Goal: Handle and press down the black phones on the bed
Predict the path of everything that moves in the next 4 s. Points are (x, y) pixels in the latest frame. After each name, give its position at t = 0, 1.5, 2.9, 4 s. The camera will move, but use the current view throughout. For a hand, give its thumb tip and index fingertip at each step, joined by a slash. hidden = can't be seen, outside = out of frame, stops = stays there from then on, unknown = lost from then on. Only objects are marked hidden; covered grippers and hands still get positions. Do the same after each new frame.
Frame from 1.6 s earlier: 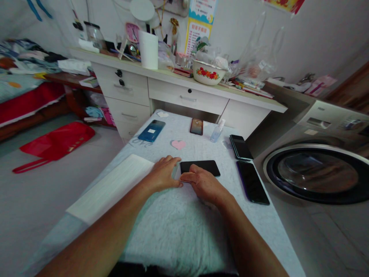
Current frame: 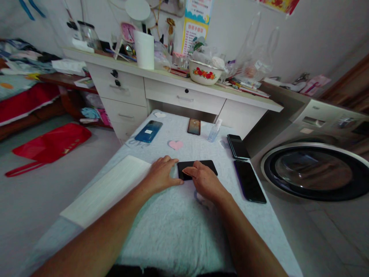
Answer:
small tan wiping cloth: (187, 174) (182, 168) (195, 165) (201, 166)
right hand: (192, 174)/(182, 172) (186, 172)/(178, 171) (198, 166)/(193, 164) (203, 166)/(200, 168)

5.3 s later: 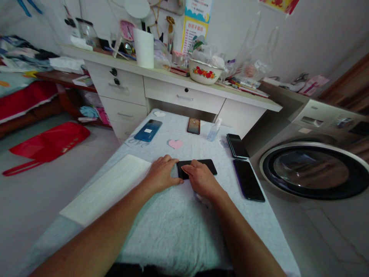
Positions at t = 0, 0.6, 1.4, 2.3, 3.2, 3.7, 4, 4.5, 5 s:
small tan wiping cloth: (186, 172) (186, 176) (187, 172) (205, 163) (207, 162) (211, 163) (205, 166) (193, 170) (203, 164)
right hand: (189, 173)/(182, 172) (191, 179)/(183, 174) (191, 174)/(186, 173) (210, 165)/(206, 166) (211, 163)/(206, 163) (213, 163)/(210, 165) (206, 166)/(203, 167) (197, 171)/(190, 167) (206, 165)/(202, 165)

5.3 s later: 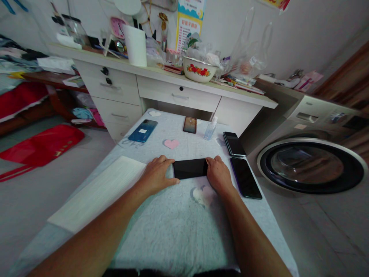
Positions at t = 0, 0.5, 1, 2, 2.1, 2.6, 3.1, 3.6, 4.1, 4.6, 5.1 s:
small tan wiping cloth: (207, 162) (202, 161) (193, 165) (193, 165) (191, 165) (185, 172) (197, 167) (188, 174) (195, 171) (201, 167) (197, 169)
right hand: (210, 162)/(206, 163) (206, 162)/(202, 163) (197, 166)/(193, 165) (196, 166)/(192, 164) (195, 166)/(190, 164) (188, 173)/(182, 172) (198, 166)/(195, 164) (190, 173)/(185, 172) (196, 170)/(191, 167) (202, 167)/(198, 165) (198, 169)/(194, 169)

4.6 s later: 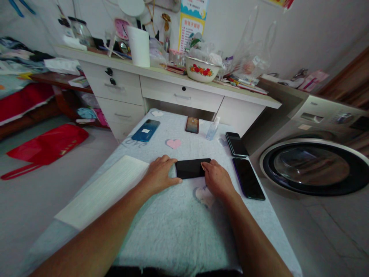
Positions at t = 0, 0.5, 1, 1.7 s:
small tan wiping cloth: (204, 167) (199, 169) (190, 173) (199, 170)
right hand: (204, 167)/(201, 165) (200, 169)/(197, 168) (193, 174)/(186, 171) (200, 170)/(196, 166)

